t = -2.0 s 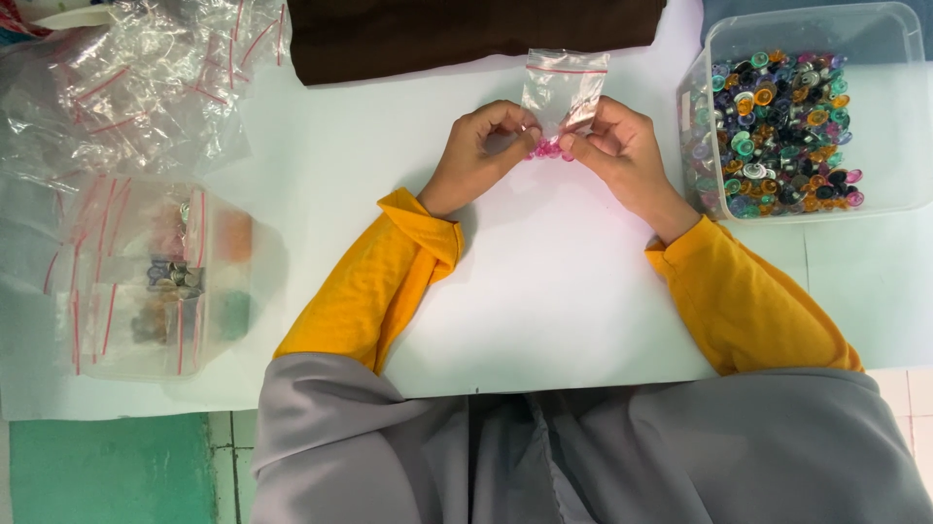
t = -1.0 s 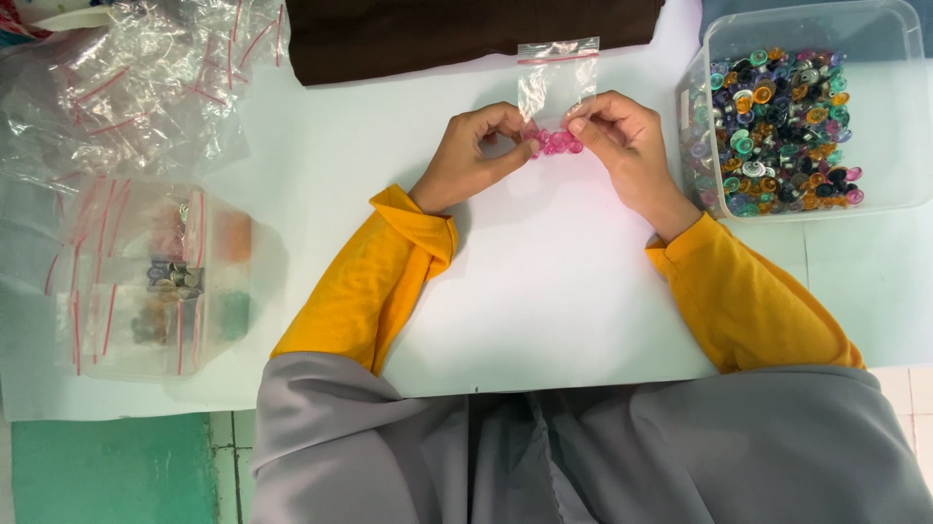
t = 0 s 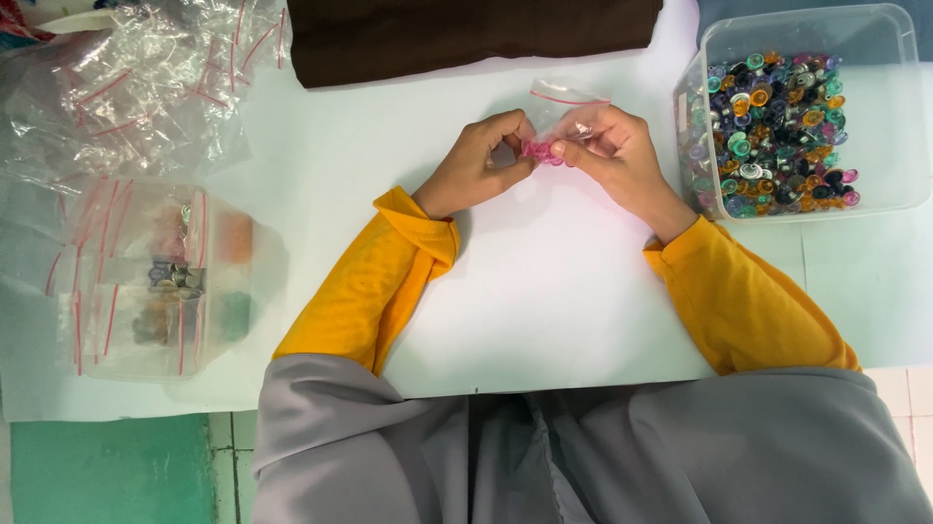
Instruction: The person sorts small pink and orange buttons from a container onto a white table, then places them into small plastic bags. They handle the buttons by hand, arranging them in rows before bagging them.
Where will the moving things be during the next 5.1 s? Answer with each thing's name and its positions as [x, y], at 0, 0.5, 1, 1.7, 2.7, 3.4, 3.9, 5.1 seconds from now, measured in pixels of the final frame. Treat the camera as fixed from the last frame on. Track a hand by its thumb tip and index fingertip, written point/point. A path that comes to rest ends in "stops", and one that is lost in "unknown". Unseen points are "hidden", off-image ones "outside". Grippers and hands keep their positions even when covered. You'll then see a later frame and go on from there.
small zip bag of pink buttons: [557, 122] [555, 125] [561, 126] [566, 112] [525, 166] [528, 177] [524, 171] [509, 187]
left hand: [532, 160]/[536, 154] [537, 166]/[528, 158] [528, 160]/[537, 153] [533, 156]/[533, 145] [513, 191]/[495, 186] [514, 149]/[503, 154] [518, 151]/[510, 137] [495, 166]/[495, 158]
right hand: [551, 148]/[556, 132] [548, 150]/[555, 136] [549, 152]/[555, 139] [556, 139]/[555, 131] [553, 147]/[549, 134] [554, 139]/[561, 141] [547, 143]/[559, 147] [535, 154]/[533, 152]

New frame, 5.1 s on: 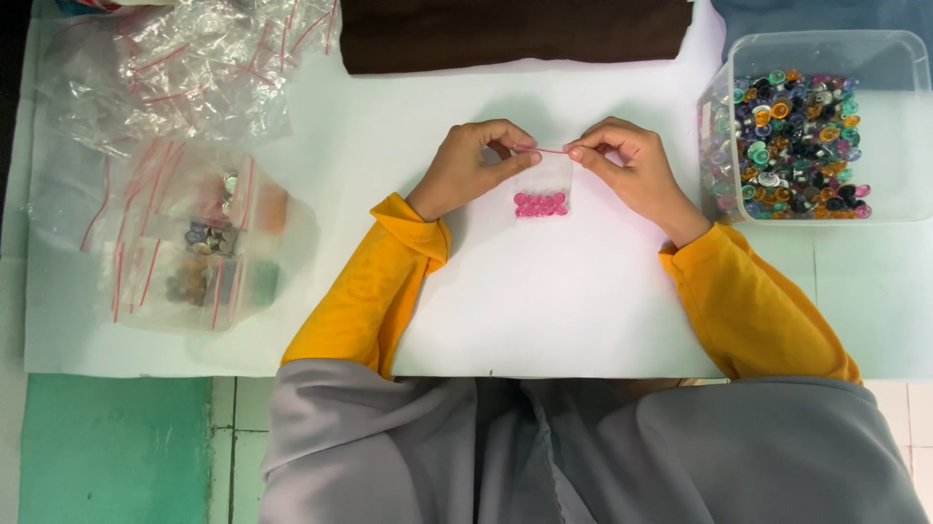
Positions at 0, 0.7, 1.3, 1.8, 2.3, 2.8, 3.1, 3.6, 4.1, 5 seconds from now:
small zip bag of pink buttons: [544, 180] [355, 192] [130, 211] [196, 208] [205, 207] [221, 210] [222, 213] [214, 211] [235, 210] [237, 202]
left hand: [534, 159]/[534, 152] [326, 214]/[327, 213] [95, 225]/[108, 234] [175, 235]/[152, 221] [173, 229]/[174, 250] [204, 235]/[201, 231] [184, 224]/[200, 215] [217, 234]/[196, 194] [267, 227]/[250, 211] [244, 212]/[239, 204]
right hand: [571, 152]/[569, 150] [373, 160]/[371, 163] [80, 144]/[89, 160] [182, 159]/[167, 166] [189, 172]/[143, 165] [251, 199]/[237, 198] [224, 187]/[221, 193] [211, 186]/[212, 197] [214, 190]/[210, 198] [199, 190]/[204, 199]

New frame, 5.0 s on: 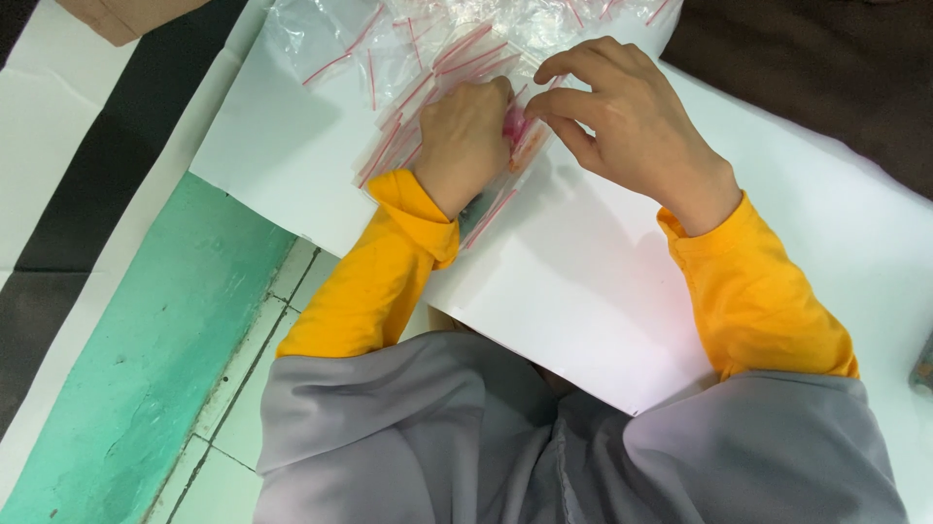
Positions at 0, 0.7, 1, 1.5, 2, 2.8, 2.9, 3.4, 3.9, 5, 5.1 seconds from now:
left hand: [495, 131]/[496, 121] [495, 119]/[502, 113] [546, 122]/[524, 93] [590, 223]/[598, 186] [671, 220]/[669, 193] outside outside outside outside outside outside
right hand: [540, 105]/[534, 114] [562, 111]/[537, 92] [584, 122]/[568, 99] [601, 196]/[598, 159] [702, 232]/[705, 192] outside outside outside outside outside outside

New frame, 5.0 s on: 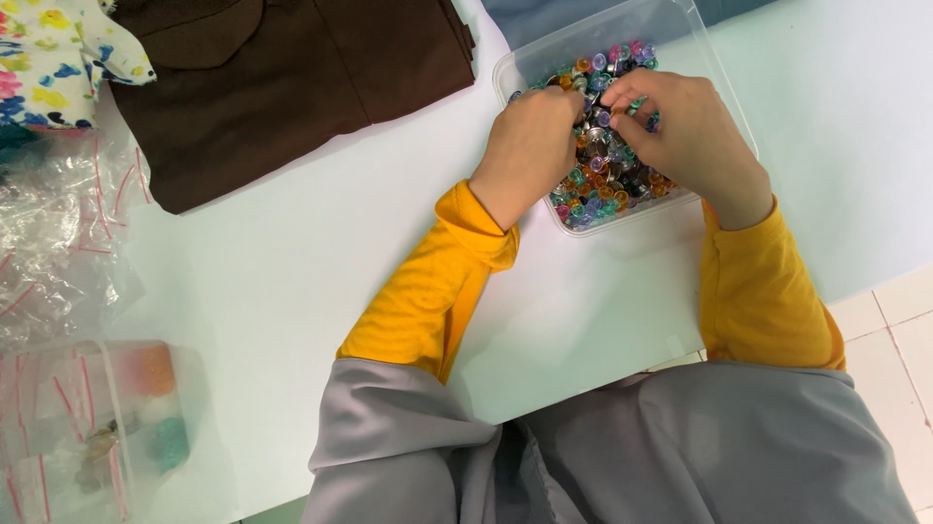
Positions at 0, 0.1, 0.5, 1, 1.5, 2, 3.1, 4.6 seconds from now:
orange button: hidden hidden hidden hidden hidden hidden [605, 102] [454, 295]
left hand: [544, 133]/[561, 136] [543, 118]/[566, 103] [559, 151]/[568, 132] [564, 142]/[562, 143] [562, 153]/[561, 144] [561, 129]/[565, 139] [595, 114]/[592, 105] [383, 159]/[384, 152]
right hand: [616, 117]/[606, 103] [623, 106]/[614, 85] [599, 158]/[590, 145] [605, 163]/[585, 145] [603, 159]/[585, 146] [601, 162]/[589, 151] [622, 106]/[606, 106] [460, 302]/[448, 300]

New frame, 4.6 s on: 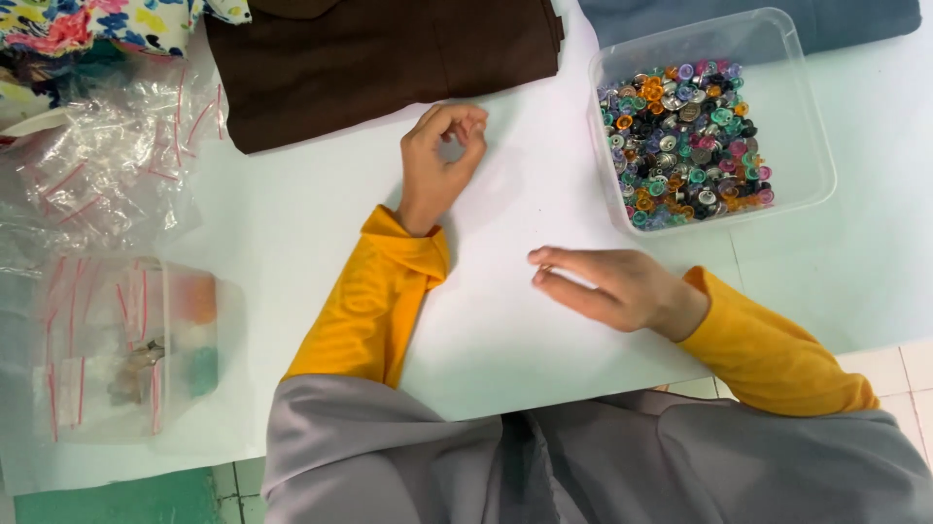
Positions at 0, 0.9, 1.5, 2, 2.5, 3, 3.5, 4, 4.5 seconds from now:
orange button: [536, 266] [499, 152] stops
orange button: hidden hidden hidden hidden hidden hidden [672, 53] [383, 139] [370, 168]
orange button: hidden hidden hidden hidden [696, 83] [710, 54] [725, 49] [503, 243] [417, 168]
left hand: [480, 125]/[484, 118] [456, 169]/[465, 143] [554, 146]/[555, 115] [641, 95]/[659, 81] [637, 91]/[651, 92] [686, 79]/[665, 100] [670, 69]/[687, 49] [382, 150]/[379, 137] [361, 179]/[364, 167]
right hand: [541, 274]/[534, 269] [493, 157]/[490, 147] [651, 160]/[610, 153] [678, 121]/[669, 109] [690, 86]/[681, 79] [720, 52]/[705, 59] [701, 48]/[724, 44] [488, 243]/[491, 237] [400, 171]/[407, 166]

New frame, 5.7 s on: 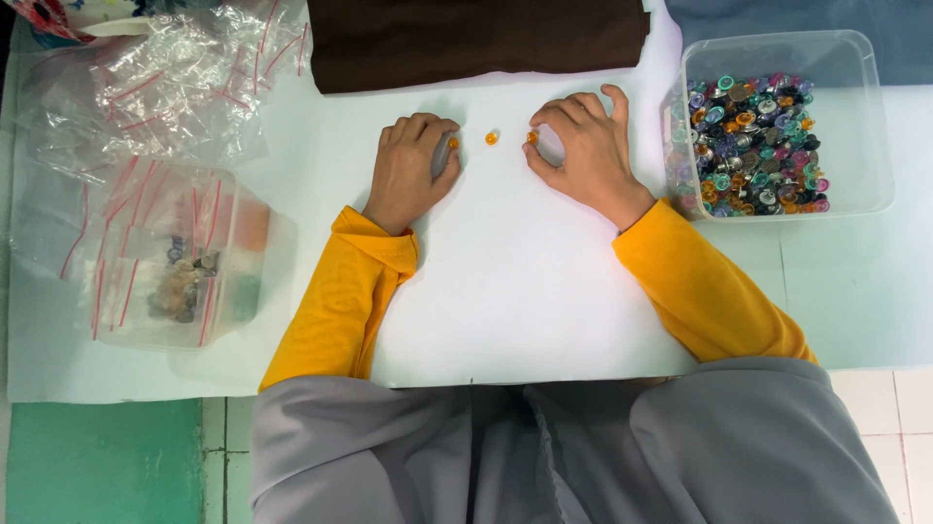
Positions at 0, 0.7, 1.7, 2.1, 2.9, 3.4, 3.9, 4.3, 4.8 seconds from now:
orange button: hidden hidden hidden hidden hidden [773, 76] [543, 174] [538, 157] [537, 153]
orange button: hidden hidden [761, 121] [763, 127] [769, 116] [699, 131] [633, 146] [584, 156] [580, 145]
left hand: [451, 151]/[454, 129] [467, 154]/[463, 118] [699, 119]/[714, 130] [713, 120]/[728, 119] [717, 120]/[737, 107] [768, 84]/[793, 62] [539, 181]/[544, 169] [535, 165]/[544, 154] [532, 165]/[530, 150]
right hand: [527, 141]/[537, 128] [567, 154]/[575, 118] [755, 129]/[752, 126] [752, 134]/[751, 135] [753, 121]/[763, 123] [841, 69]/[843, 53] [579, 207]/[579, 194] [581, 161]/[581, 139] [582, 160]/[594, 130]

